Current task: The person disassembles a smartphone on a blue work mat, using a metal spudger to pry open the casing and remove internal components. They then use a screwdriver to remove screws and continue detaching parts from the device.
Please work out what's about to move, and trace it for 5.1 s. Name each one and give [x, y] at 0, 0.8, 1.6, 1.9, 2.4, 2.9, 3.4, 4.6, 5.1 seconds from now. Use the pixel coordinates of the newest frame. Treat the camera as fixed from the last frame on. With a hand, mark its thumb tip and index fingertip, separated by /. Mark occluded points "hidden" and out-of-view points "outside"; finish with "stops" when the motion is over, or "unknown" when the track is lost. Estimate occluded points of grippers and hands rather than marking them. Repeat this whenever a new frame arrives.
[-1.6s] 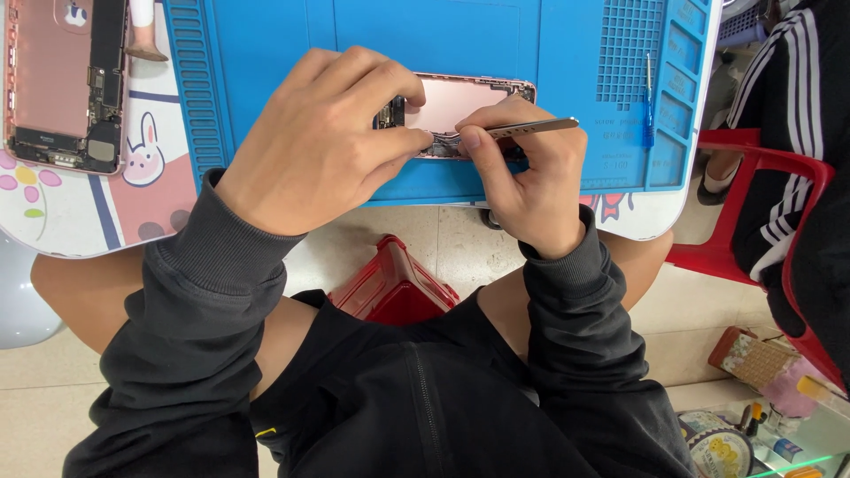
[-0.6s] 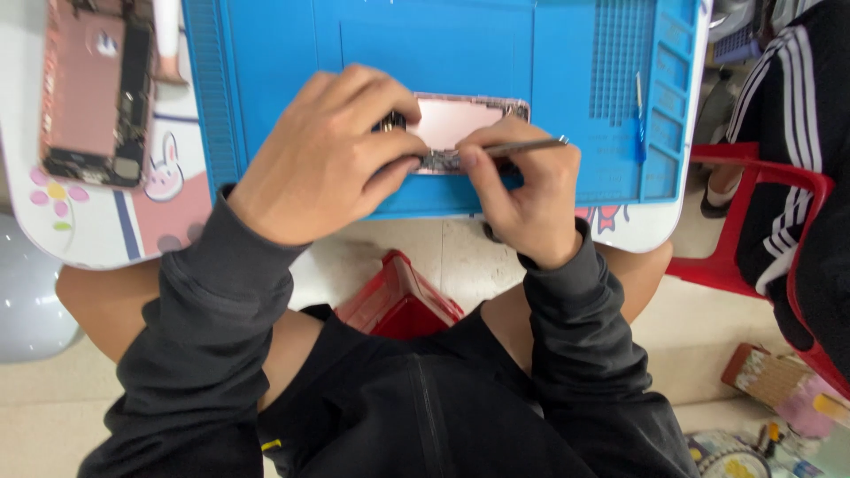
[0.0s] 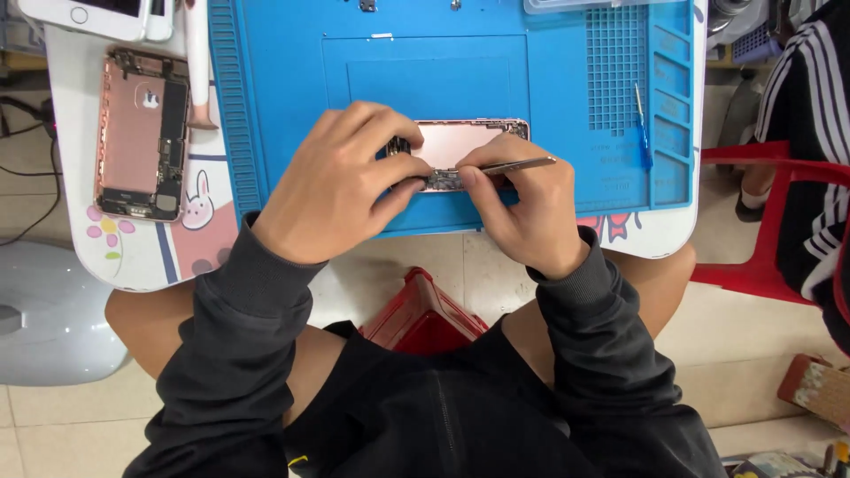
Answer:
left hand: [420, 176]/[420, 173] [421, 177]/[421, 174] [426, 176]/[423, 178] [427, 168]/[423, 174] [443, 204]/[427, 174] [441, 193]/[421, 173] [440, 193]/[424, 175] [440, 186]/[424, 175] [441, 185]/[423, 173]

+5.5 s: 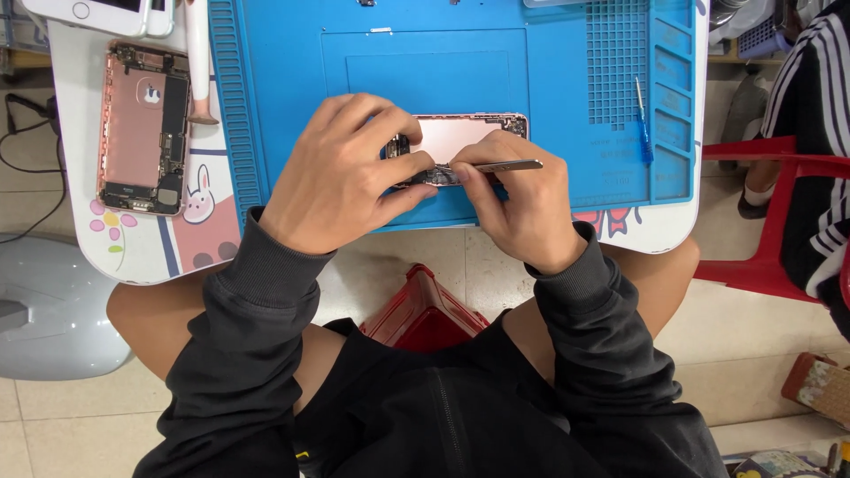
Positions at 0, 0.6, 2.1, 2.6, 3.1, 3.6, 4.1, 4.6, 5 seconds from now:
curved metal tweezers: [493, 167] [498, 159] [507, 139] [505, 143] [492, 164] stops

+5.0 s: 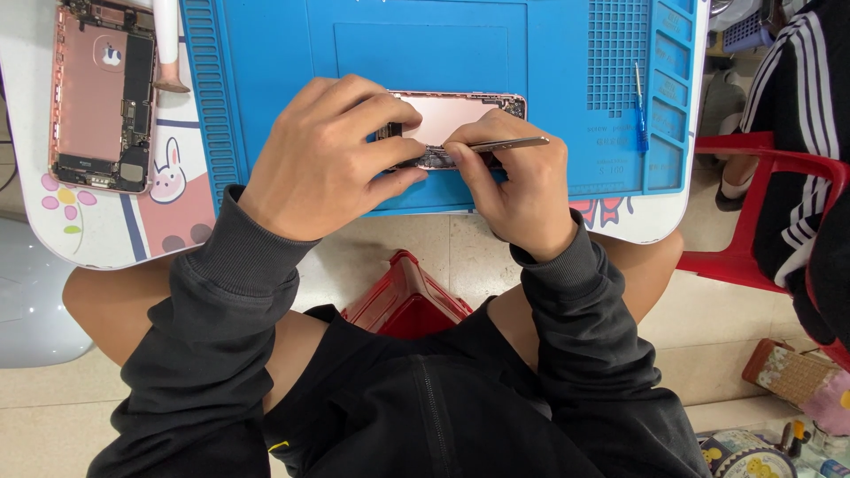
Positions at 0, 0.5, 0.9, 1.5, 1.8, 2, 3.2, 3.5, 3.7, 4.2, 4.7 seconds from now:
curved metal tweezers: [495, 145] [495, 145] [494, 146] [494, 148] [495, 146] [495, 145] [476, 160] [496, 146] [488, 148] stops

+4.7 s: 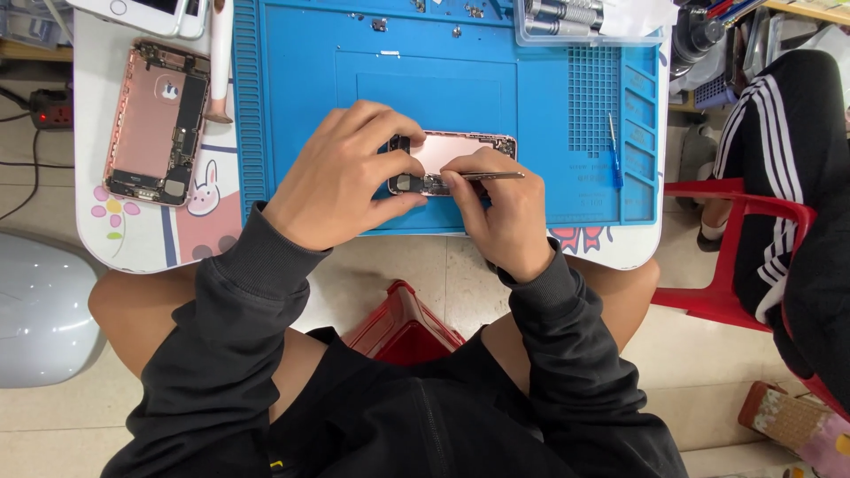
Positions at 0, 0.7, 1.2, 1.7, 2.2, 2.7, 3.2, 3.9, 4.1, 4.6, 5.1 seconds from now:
curved metal tweezers: [481, 175] [486, 181] [476, 185] [471, 189] [477, 193] [479, 189] [476, 188] [478, 188] [478, 188] [478, 187] [618, 179]
right hand: [451, 171]/[445, 174] [455, 170]/[449, 177] [447, 174]/[445, 176] [441, 176]/[441, 176] [446, 180]/[447, 182] [449, 177]/[445, 182] [447, 178]/[447, 178] [448, 178]/[449, 179] [449, 177]/[448, 180] [447, 177]/[447, 179] [586, 152]/[578, 150]

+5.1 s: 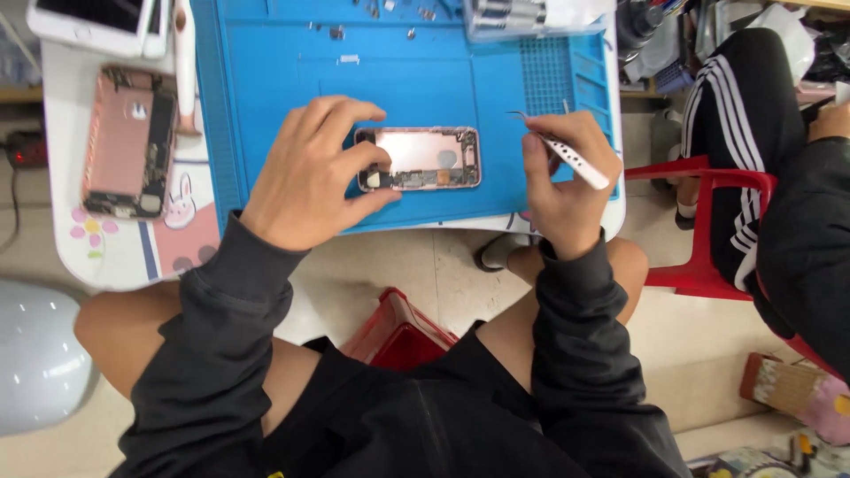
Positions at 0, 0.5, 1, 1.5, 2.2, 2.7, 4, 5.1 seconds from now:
small open rose-gold phone housing: [418, 158] [424, 154] [427, 145] [453, 139] [400, 158] [403, 161] [406, 165] [401, 169]
curved metal tweezers: [564, 151] [545, 161] [531, 134] stops
small blue screwdriver: [566, 108] [566, 108] [566, 108] [566, 108] [570, 123] [572, 132] [501, 36] [505, 47]
left hand: [396, 184]/[384, 160] [399, 184]/[400, 113] [400, 189]/[408, 119] [445, 165]/[404, 71] [388, 111]/[395, 100] [367, 101]/[375, 97] [383, 121]/[390, 105] [394, 114]/[395, 103]
right hand: [533, 130]/[526, 129] [564, 151]/[544, 122] [541, 143]/[513, 134] [482, 124]/[474, 150] [545, 95]/[535, 93] [570, 139]/[589, 146] [497, 31]/[492, 34] [506, 36]/[496, 43]

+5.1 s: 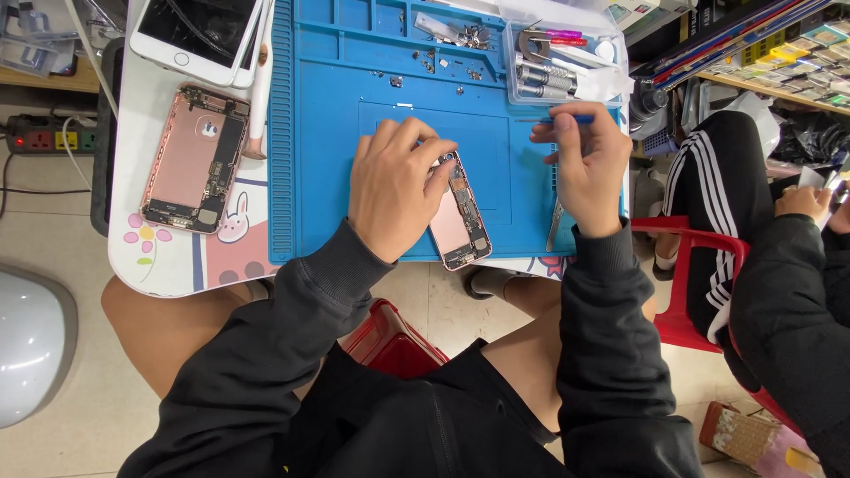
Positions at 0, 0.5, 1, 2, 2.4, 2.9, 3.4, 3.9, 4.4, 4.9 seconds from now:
small open rose-gold phone housing: [453, 212] [462, 211] [462, 211] [456, 203] [441, 199] [449, 189] [452, 180] [444, 174] [420, 134] [465, 147]
small blue screwdriver: [558, 121] [547, 167] [539, 161] [534, 178] [534, 183] [528, 174] [524, 161] [542, 162] [562, 169] [601, 168]
left hand: [449, 163]/[451, 153] [489, 179]/[497, 160] [484, 176]/[489, 166] [432, 166]/[429, 153] [413, 166]/[408, 147] [422, 146]/[422, 132] [427, 141]/[427, 125] [419, 133]/[424, 113] [390, 135]/[397, 126] [425, 149]/[447, 138]
right hand: [563, 113]/[549, 115] [565, 165]/[541, 168] [547, 157]/[528, 164] [527, 174]/[516, 176] [525, 182]/[513, 180] [504, 182]/[482, 179] [502, 180]/[486, 178] [515, 183]/[502, 167] [567, 170]/[541, 166] [619, 160]/[587, 162]

